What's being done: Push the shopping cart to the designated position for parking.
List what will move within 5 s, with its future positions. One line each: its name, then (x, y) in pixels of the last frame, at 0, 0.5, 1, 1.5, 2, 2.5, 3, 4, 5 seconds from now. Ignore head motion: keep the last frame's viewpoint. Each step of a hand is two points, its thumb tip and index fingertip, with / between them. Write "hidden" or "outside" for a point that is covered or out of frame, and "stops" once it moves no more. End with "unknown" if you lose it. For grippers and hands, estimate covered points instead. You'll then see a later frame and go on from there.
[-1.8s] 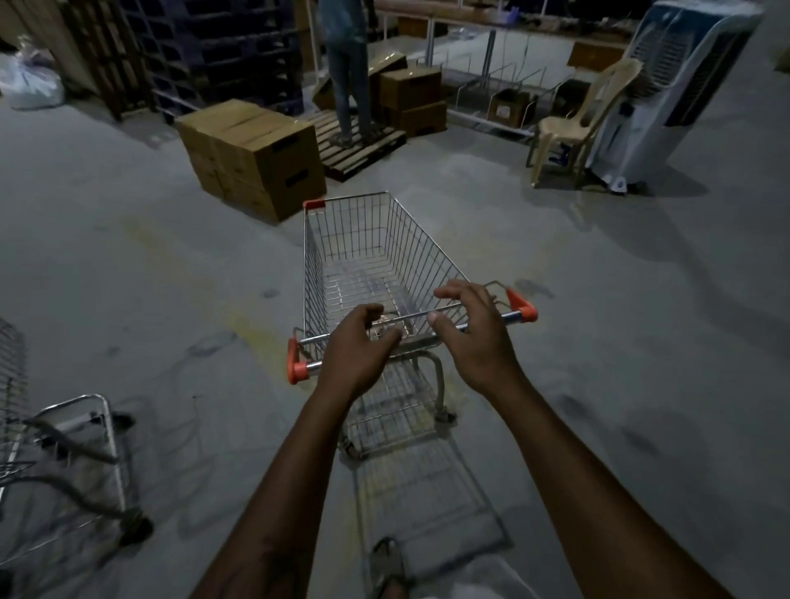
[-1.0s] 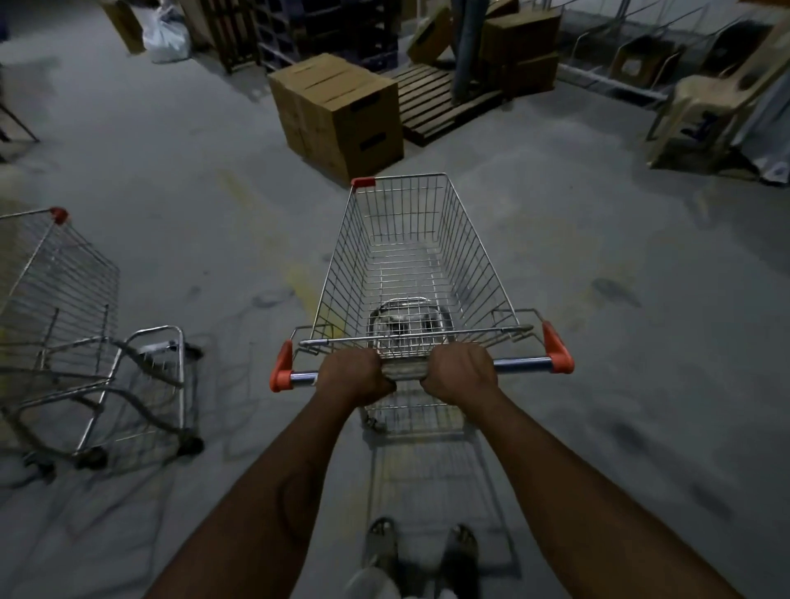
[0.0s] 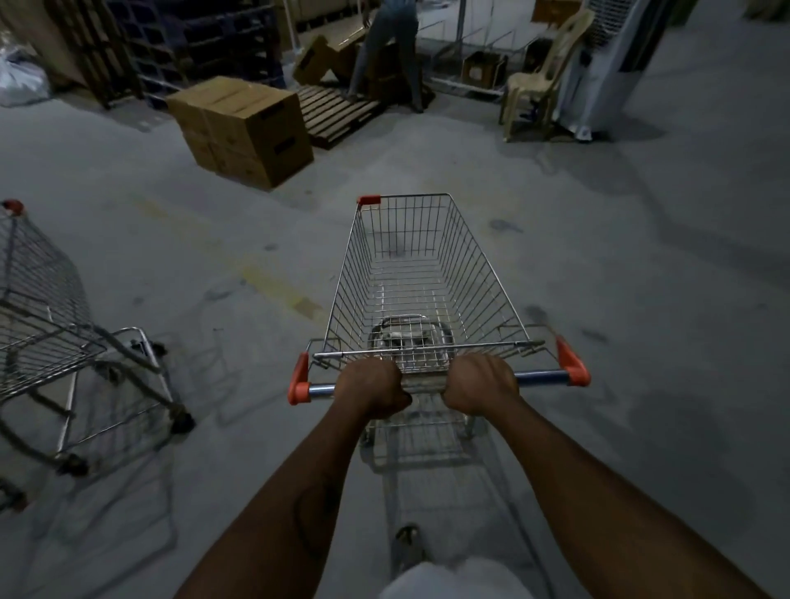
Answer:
wire shopping cart with red handle ends: (413, 294) (492, 457) outside hidden hidden hidden hidden hidden hidden
left hand: (404, 397)/(386, 392) outside outside unknown
right hand: (454, 393)/(463, 390) outside outside unknown

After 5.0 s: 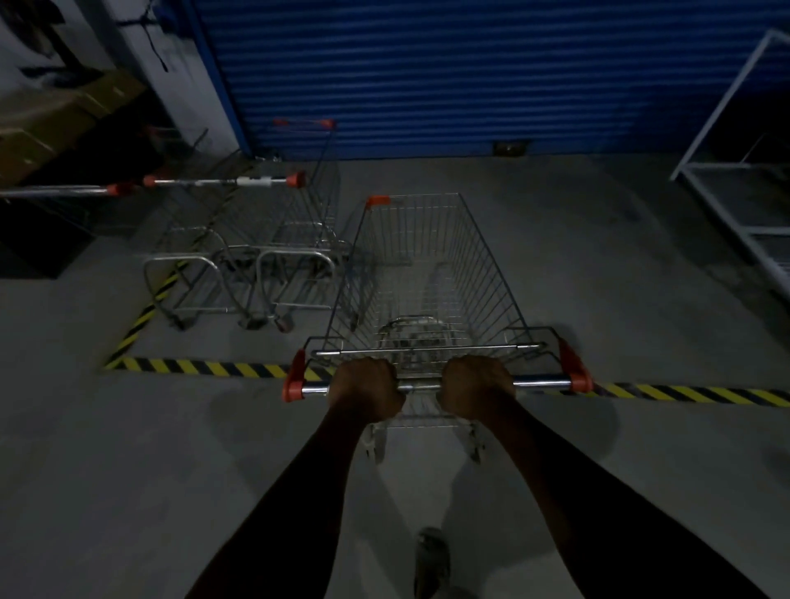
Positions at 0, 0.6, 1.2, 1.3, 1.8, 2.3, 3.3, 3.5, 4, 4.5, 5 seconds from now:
wire shopping cart with red handle ends: (420, 294) (422, 228) (427, 196) (421, 195) (411, 196) (428, 203) (418, 215) stops
left hand: (400, 401)/(375, 401) (378, 251)/(368, 246) (391, 192)/(383, 190) (396, 189)/(387, 186) (389, 190)/(377, 190) (396, 189)/(392, 187) (376, 135)/(373, 123) (358, 174)/(347, 149) unknown
right hand: (446, 393)/(456, 385) (405, 252)/(418, 251) (417, 188)/(426, 192) (422, 182)/(431, 186) (413, 187)/(417, 187) (407, 192)/(416, 195) (446, 142)/(460, 113) (455, 183)/(462, 144) unknown

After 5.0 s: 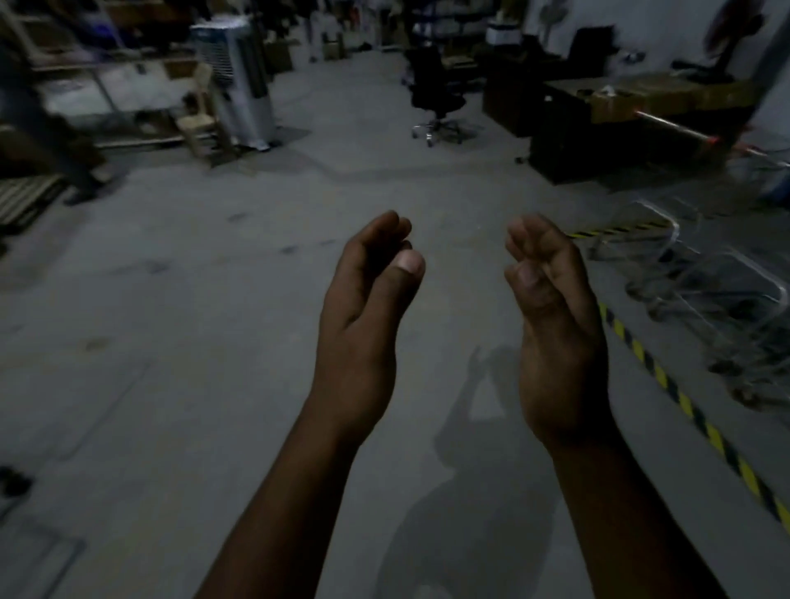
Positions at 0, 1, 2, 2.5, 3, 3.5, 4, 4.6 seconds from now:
left hand: (413, 260)/(400, 217) outside outside outside outside outside outside outside
right hand: (515, 267)/(522, 219) outside outside outside outside outside outside outside

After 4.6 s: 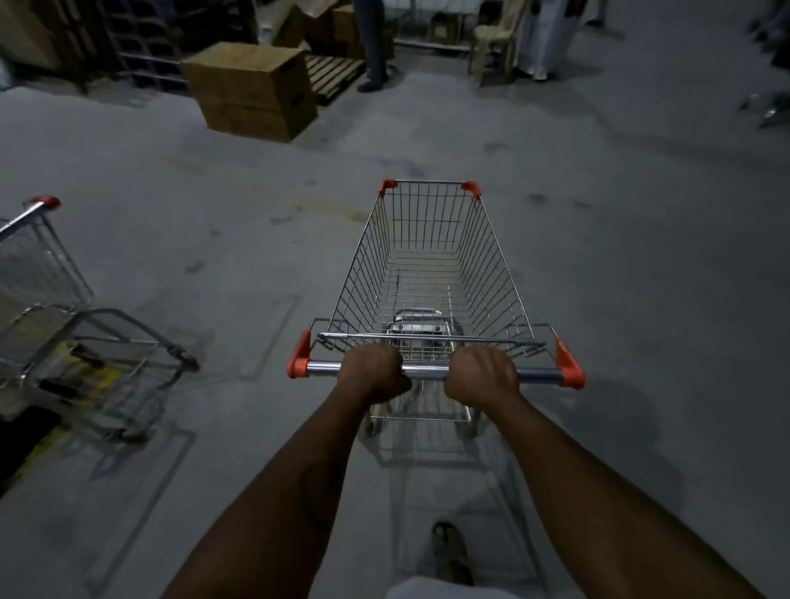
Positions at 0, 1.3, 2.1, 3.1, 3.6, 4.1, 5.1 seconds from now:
wire shopping cart with red handle ends: (427, 282) outside outside outside hidden hidden hidden
left hand: (405, 381)/(388, 374) outside outside outside unknown
right hand: (456, 384)/(463, 383) outside unknown

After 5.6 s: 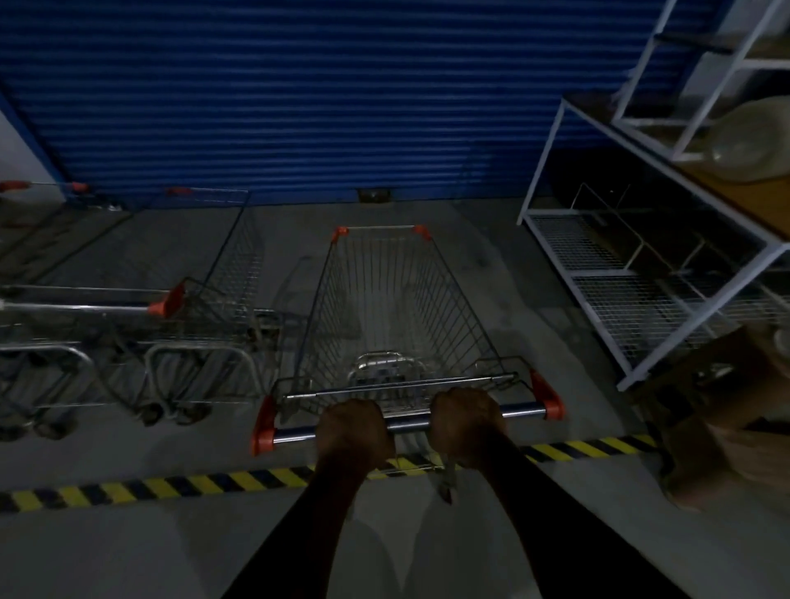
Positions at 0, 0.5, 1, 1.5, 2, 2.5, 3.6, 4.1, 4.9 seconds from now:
wire shopping cart with red handle ends: (386, 327) (373, 242) (370, 205) (362, 200) (379, 268) (379, 268) (379, 268) (379, 268) hidden
left hand: (380, 433)/(365, 419) (365, 324)/(352, 319) (360, 268)/(346, 266) (363, 249)/(356, 256) (315, 153)/(311, 149) (318, 129)/(313, 111) unknown
right hand: (443, 441)/(449, 437) (411, 309)/(418, 307) (394, 261)/(398, 257) (385, 262)/(391, 251) (355, 181)/(371, 170) (386, 144)/(400, 113) unknown

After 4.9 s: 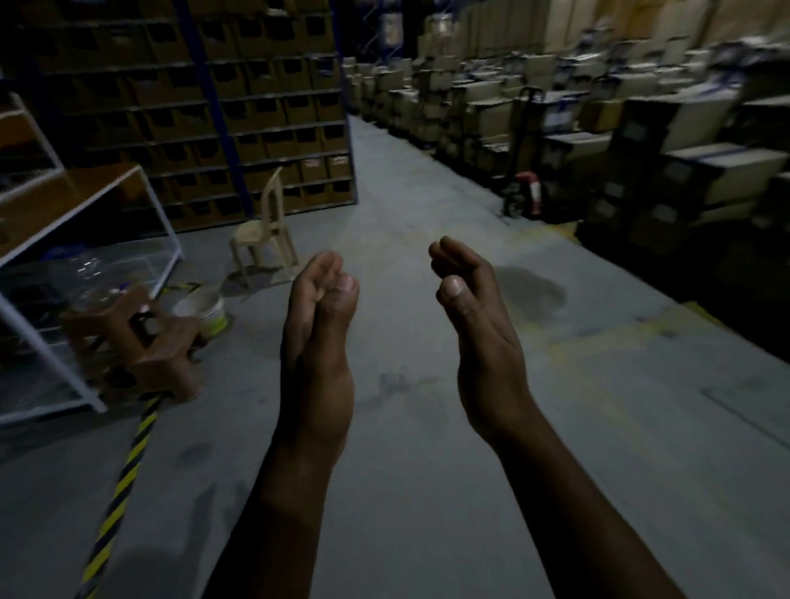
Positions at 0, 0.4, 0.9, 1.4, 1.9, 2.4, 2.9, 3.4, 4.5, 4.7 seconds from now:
left hand: (357, 287)/(343, 243) (557, 255)/(537, 226) outside outside outside outside outside outside outside outside
right hand: (452, 282)/(445, 243) (634, 275)/(630, 245) outside outside outside outside outside outside outside outside

